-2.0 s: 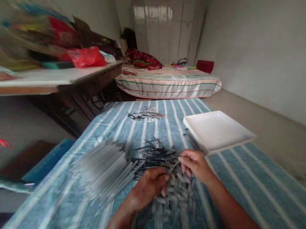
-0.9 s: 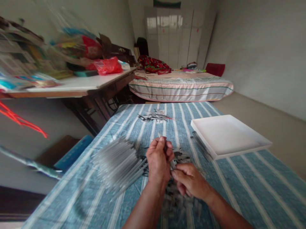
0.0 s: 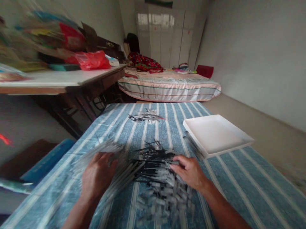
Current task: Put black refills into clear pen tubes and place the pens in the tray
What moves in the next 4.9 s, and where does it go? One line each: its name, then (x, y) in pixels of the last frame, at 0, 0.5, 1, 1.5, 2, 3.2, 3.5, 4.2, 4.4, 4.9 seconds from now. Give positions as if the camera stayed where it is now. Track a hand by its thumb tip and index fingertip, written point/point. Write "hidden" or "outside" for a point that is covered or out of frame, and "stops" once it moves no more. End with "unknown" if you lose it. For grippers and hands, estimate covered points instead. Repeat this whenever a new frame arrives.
clear pen tube: hidden hidden (194, 152) (153, 172) (156, 171) (159, 174) (160, 174) (160, 176) (156, 176) (158, 177)
black pen refill: hidden hidden hidden hidden hidden hidden hidden hidden (172, 162) (168, 169)
left hand: (117, 159)/(115, 157) (149, 155)/(149, 157) (157, 163)/(158, 168) (148, 158)/(152, 157) (159, 170)/(162, 179) (163, 173)/(161, 187) (163, 173)/(162, 186) (164, 175)/(161, 189) (163, 173)/(160, 189) (165, 175)/(163, 189)
right hand: (173, 165)/(172, 162) (195, 154)/(196, 156) (194, 156)/(194, 160) (158, 179)/(161, 184) (162, 158)/(171, 169) (166, 167)/(169, 170) (166, 167)/(170, 171) (166, 169)/(172, 173) (174, 165)/(176, 164) (168, 170)/(171, 174)

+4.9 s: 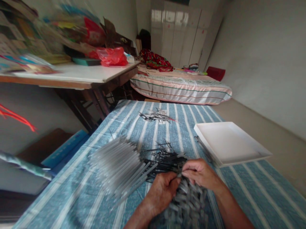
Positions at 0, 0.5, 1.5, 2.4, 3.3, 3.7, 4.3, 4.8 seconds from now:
clear pen tube: (173, 180) (156, 174) (157, 161) (119, 158) hidden hidden hidden hidden
black pen refill: (182, 173) (189, 153) (168, 173) (189, 163) hidden hidden hidden hidden
left hand: (180, 179)/(178, 193) (166, 169)/(161, 183) (158, 145)/(156, 144) (128, 154)/(128, 150) (163, 165)/(165, 168) (156, 164)/(156, 169) (155, 165)/(155, 169) (159, 167)/(158, 169)
right hand: (183, 174)/(185, 178) (197, 149)/(198, 153) (163, 179)/(173, 194) (193, 163)/(196, 169) (208, 155)/(204, 155) (203, 155)/(204, 156) (176, 162)/(178, 165) (177, 161)/(179, 166)

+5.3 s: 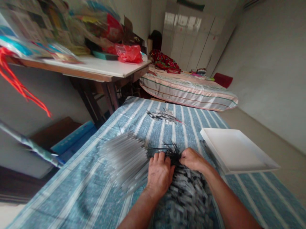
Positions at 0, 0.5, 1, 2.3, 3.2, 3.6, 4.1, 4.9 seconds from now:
black pen refill: hidden (183, 152) (183, 143) (179, 151) (190, 150) hidden hidden hidden
clear pen tube: hidden hidden hidden hidden hidden hidden (208, 149) (173, 168)
left hand: (172, 166)/(169, 164) (166, 163)/(166, 166) (165, 164)/(167, 166) (166, 162)/(165, 160) (172, 167)/(170, 166) (169, 163)/(167, 162) (169, 163)/(167, 163) (173, 159)/(175, 158)
right hand: (183, 161)/(183, 167) (185, 158)/(187, 163) (184, 146)/(184, 148) (181, 157)/(184, 159) (189, 153)/(190, 154) (212, 158)/(211, 160) (208, 158)/(206, 157) (184, 187)/(183, 187)

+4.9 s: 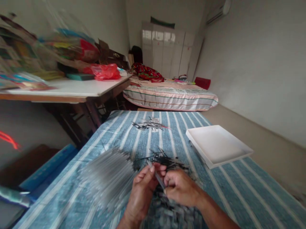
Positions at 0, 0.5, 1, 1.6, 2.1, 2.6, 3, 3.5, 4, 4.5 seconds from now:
clear pen tube: (158, 176) (162, 189) (162, 187) (161, 188) (161, 189) (161, 191) (160, 193) (161, 194) (162, 195) (153, 183)
black pen refill: hidden hidden hidden hidden hidden hidden hidden hidden (175, 181) (181, 155)
left hand: (155, 167)/(159, 165) (172, 182)/(173, 191) (171, 177)/(171, 190) (172, 180)/(171, 192) (173, 181)/(173, 194) (173, 182)/(172, 195) (173, 182)/(172, 194) (172, 183)/(172, 196) (174, 185)/(173, 198) (163, 171)/(163, 181)
right hand: (170, 193)/(169, 192) (166, 169)/(175, 182) (171, 174)/(171, 184) (172, 174)/(175, 182) (171, 179)/(173, 181) (171, 181)/(171, 179) (180, 174)/(181, 174) (179, 174)/(179, 175) (177, 175)/(181, 179) (188, 149)/(188, 156)

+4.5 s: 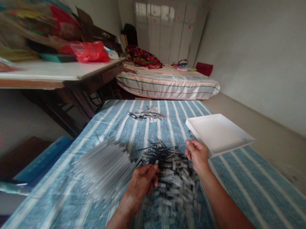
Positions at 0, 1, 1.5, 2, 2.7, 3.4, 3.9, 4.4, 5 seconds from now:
clear pen tube: (150, 176) (137, 173) (96, 159) (112, 167) hidden hidden hidden hidden hidden
black pen refill: (179, 146) (145, 187) (159, 195) hidden hidden hidden hidden hidden hidden
clear pen tube: hidden hidden hidden hidden (197, 144) (165, 174) (149, 187) (159, 191) (152, 201)
left hand: (160, 164)/(160, 173) (137, 156)/(140, 158) (101, 152)/(103, 153) (123, 160)/(122, 158) (127, 159)/(125, 158) (148, 169)/(153, 164) (152, 169)/(156, 179) (169, 187)/(167, 192) (168, 185)/(166, 195)
right hand: (186, 140)/(187, 147) (136, 199)/(143, 211) (155, 207)/(159, 216) unknown

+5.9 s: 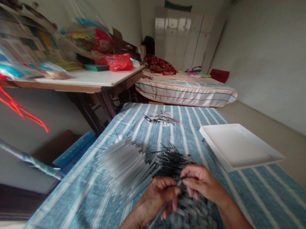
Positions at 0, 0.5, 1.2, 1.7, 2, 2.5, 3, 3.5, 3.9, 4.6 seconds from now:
clear pen tube: (166, 203) (167, 204) (166, 204) (165, 206) (165, 207) (156, 189) (158, 172) (150, 167) (130, 155) hidden
black pen refill: hidden hidden hidden hidden (182, 181) (195, 153) (163, 187) (156, 182) (177, 173) hidden
left hand: (182, 188)/(182, 200) (182, 190)/(183, 201) (182, 188)/(182, 200) (181, 187)/(181, 196) (182, 189)/(181, 200) (170, 174)/(166, 186) (162, 161)/(161, 161) (153, 153)/(153, 155) (140, 152)/(137, 151) (141, 159)/(140, 157)
right hand: (182, 181)/(182, 182) (181, 178)/(184, 185) (180, 179)/(183, 184) (186, 177)/(184, 175) (184, 178)/(185, 182) (204, 152)/(204, 153) (156, 198)/(162, 204) (152, 193)/(159, 207) (178, 176)/(182, 180) (216, 161)/(213, 161)

